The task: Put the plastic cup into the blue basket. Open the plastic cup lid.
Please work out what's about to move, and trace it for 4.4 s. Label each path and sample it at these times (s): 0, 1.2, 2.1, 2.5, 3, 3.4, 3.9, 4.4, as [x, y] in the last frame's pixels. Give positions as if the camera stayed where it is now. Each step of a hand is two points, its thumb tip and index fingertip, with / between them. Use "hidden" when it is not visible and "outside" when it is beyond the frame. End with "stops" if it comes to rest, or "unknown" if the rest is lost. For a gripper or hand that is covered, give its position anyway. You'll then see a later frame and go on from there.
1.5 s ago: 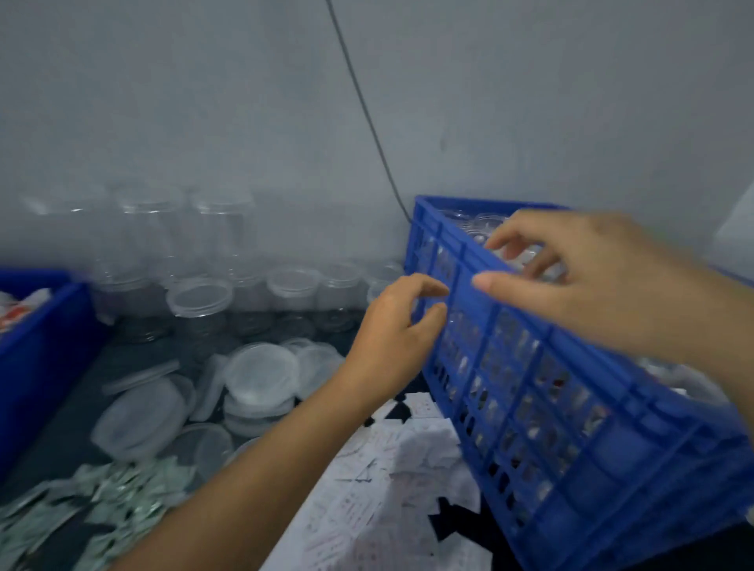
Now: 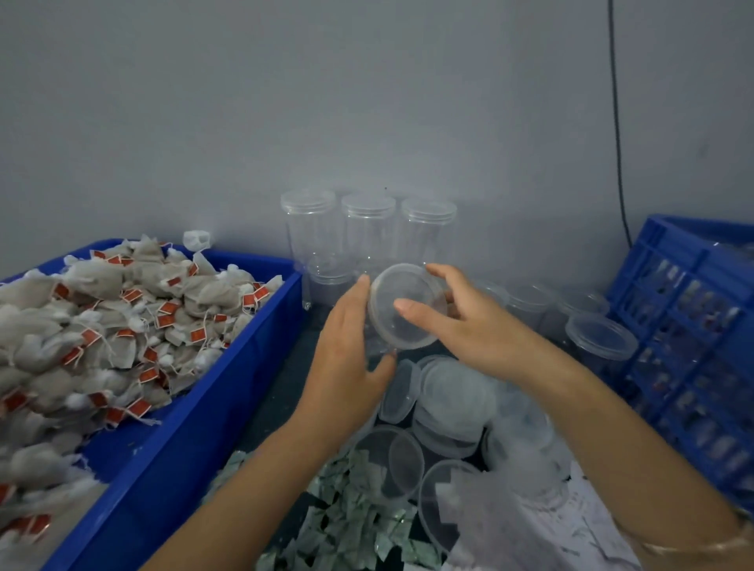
clear plastic cup: [383, 324] outside outside outside outside [314, 568] [282, 545] outside
translucent round lid: [408, 306] outside outside outside hidden outside outside [431, 384]
left hand: [401, 354]/[378, 279] [355, 547]/[345, 449] outside/[345, 453] outside/[340, 458] outside/[332, 470] outside/[332, 465] outside/[287, 445] outside/[321, 500]
right hand: [392, 300]/[416, 264] outside/[383, 460] outside/[353, 511] outside/[365, 463] outside/[355, 505] outside/[375, 446] [418, 550]/[418, 451] [418, 399]/[452, 394]

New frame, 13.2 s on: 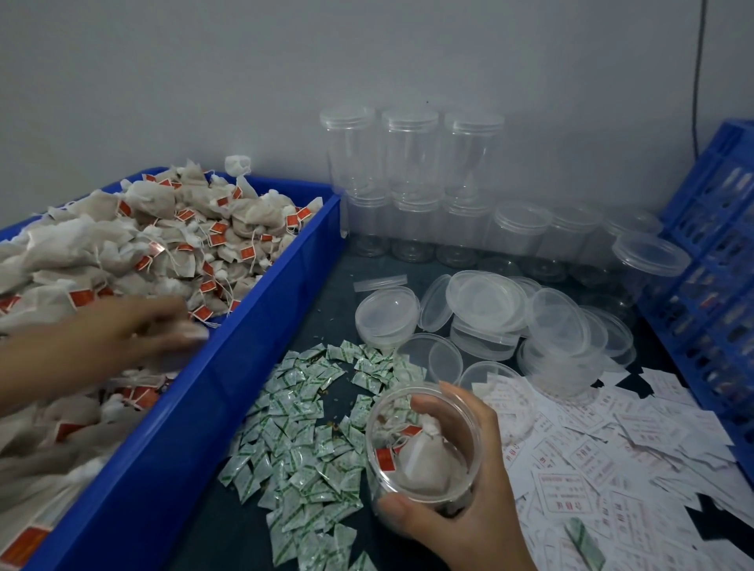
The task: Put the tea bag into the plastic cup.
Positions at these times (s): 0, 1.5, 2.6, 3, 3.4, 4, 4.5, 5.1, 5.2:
clear plastic cup: [422, 461] [388, 468] [386, 472] [385, 474] [384, 473] [386, 474] stops
tea bag with red tag: [183, 334] [394, 469] [393, 471] [391, 473] [390, 472] [392, 472] [392, 473] [390, 493] [391, 494]
small green sachet: hidden hidden hidden [417, 363] [421, 366] [428, 372] [434, 378] [385, 460] [384, 467]
left hand: [196, 343]/[186, 350] [447, 505]/[402, 379] [438, 497]/[397, 391] [438, 495]/[395, 388] [437, 493]/[393, 385] [436, 493]/[393, 390] [438, 494]/[398, 389] [427, 485]/[408, 415] [425, 482]/[411, 433]
right hand: [376, 505]/[426, 384] [428, 418]/[401, 420] [409, 410]/[415, 406] [419, 385]/[420, 387] [436, 378]/[435, 384] [421, 441]/[420, 437] [439, 396]/[438, 393] [395, 461]/[386, 465] [386, 460]/[388, 465]

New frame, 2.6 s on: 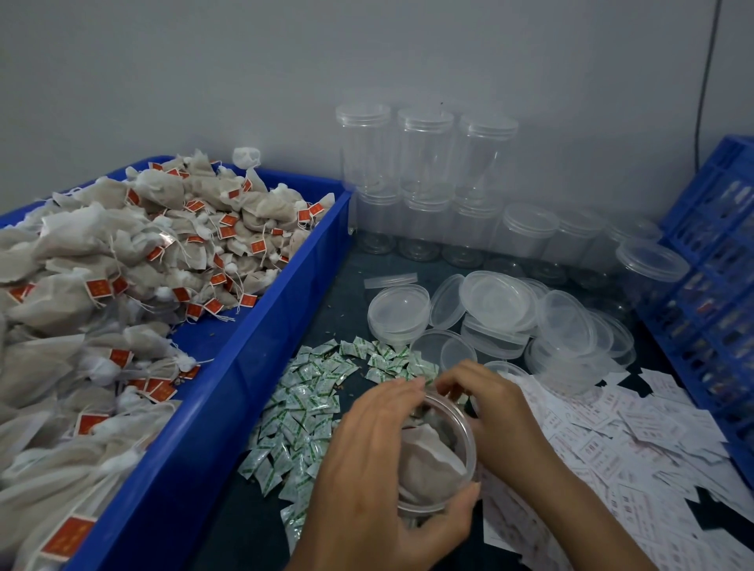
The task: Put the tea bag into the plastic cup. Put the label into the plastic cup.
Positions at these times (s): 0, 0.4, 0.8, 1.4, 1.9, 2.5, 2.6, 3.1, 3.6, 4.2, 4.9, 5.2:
clear plastic cup: [422, 465] [422, 466] [422, 465] [424, 466] [425, 467] [423, 467] [425, 468] [426, 465] [418, 466] [421, 466] [628, 399] outside
tea bag with red tag: [429, 464] [428, 465] [428, 464] [429, 464] [430, 465] [426, 485] [427, 486] [434, 479] [428, 464] [432, 464] [627, 433] outside
small green sachet: hidden [440, 360] [445, 363] [454, 369] [462, 374] [421, 454] [419, 460] [443, 446] hidden hidden hidden hidden
white paper label: hidden hidden hidden hidden hidden hidden hidden hidden [490, 443] [502, 424] [609, 390] outside
left hand: [472, 489]/[432, 387] [475, 487]/[429, 384] [475, 485]/[428, 381] [475, 484]/[427, 385] [476, 486]/[432, 384] [463, 477]/[441, 410] [460, 474]/[443, 427] [472, 479]/[448, 421] [479, 500]/[404, 366] [485, 525]/[392, 378] [713, 472]/[623, 252] outside
right hand: [427, 406]/[433, 402] [442, 381]/[444, 383] [482, 374]/[479, 380] [439, 436]/[438, 432] [467, 392]/[466, 389] [433, 454]/[421, 458] [423, 453]/[422, 458] [449, 428]/[452, 423] [456, 432]/[452, 425] [491, 422]/[501, 421] [589, 387]/[625, 390] outside

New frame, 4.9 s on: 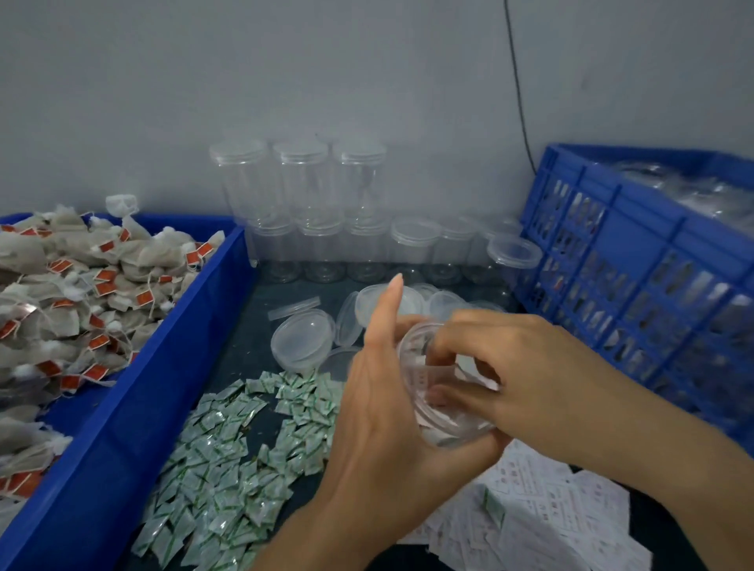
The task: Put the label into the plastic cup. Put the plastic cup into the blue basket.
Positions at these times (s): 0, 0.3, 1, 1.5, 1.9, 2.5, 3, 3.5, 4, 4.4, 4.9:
clear plastic cup: [438, 389] [600, 291] outside outside outside outside hidden hidden hidden hidden hidden
clear plastic cup: [363, 188] [363, 188] [363, 188] [363, 188] [363, 188] [363, 188] [363, 188] [363, 188] [359, 183] [370, 186] [347, 335]
translucent round lid: [359, 151] [359, 151] [359, 151] [359, 151] [359, 151] [359, 151] [359, 151] [359, 151] [357, 151] [369, 148] [344, 289]
tea bag with red tag: [439, 418] [567, 303] outside outside hidden hidden hidden hidden hidden hidden hidden
white paper label: [434, 383] [583, 293] outside outside outside outside hidden hidden hidden hidden hidden
left hand: [512, 431]/[411, 270] [685, 348]/[590, 140] outside outside outside outside [459, 195]/[474, 193] [329, 242]/[332, 229] [362, 212]/[367, 186] [368, 220]/[352, 185] [400, 352]/[338, 294]
right hand: [423, 383]/[440, 380] [565, 312]/[573, 296] outside outside outside outside [648, 197]/[646, 176] [399, 242]/[409, 217] [356, 210]/[378, 185] [383, 215]/[390, 181] [383, 266]/[375, 285]

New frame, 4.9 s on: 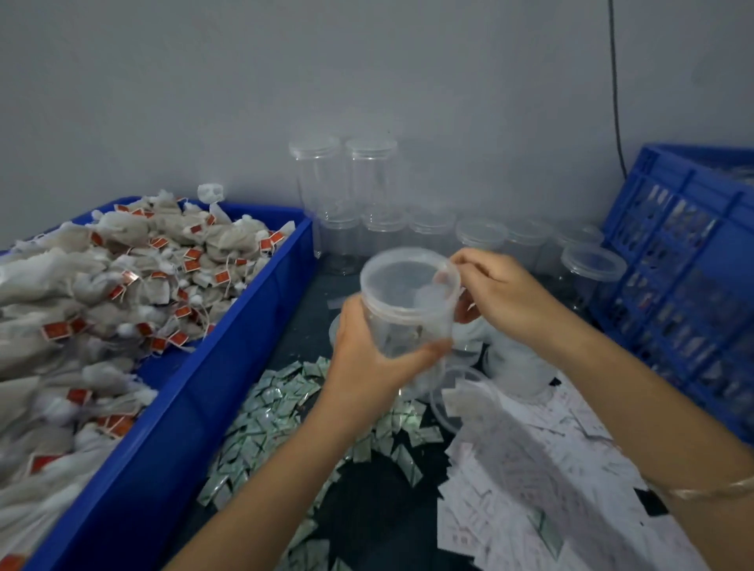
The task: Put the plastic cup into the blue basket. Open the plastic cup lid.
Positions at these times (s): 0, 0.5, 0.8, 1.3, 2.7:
clear plastic cup: [409, 330] [399, 464] [400, 492] [411, 489] [377, 459]
translucent round lid: [410, 283] [423, 449] [425, 484] [439, 499] [424, 341]
left hand: [462, 353]/[402, 288] [447, 518]/[408, 406] [440, 554]/[424, 417] [444, 549]/[447, 420] [406, 517]/[394, 402]
right hand: [449, 265]/[438, 284] [363, 420]/[409, 417] [380, 463]/[413, 442] [438, 543]/[398, 421] [420, 383]/[429, 324]

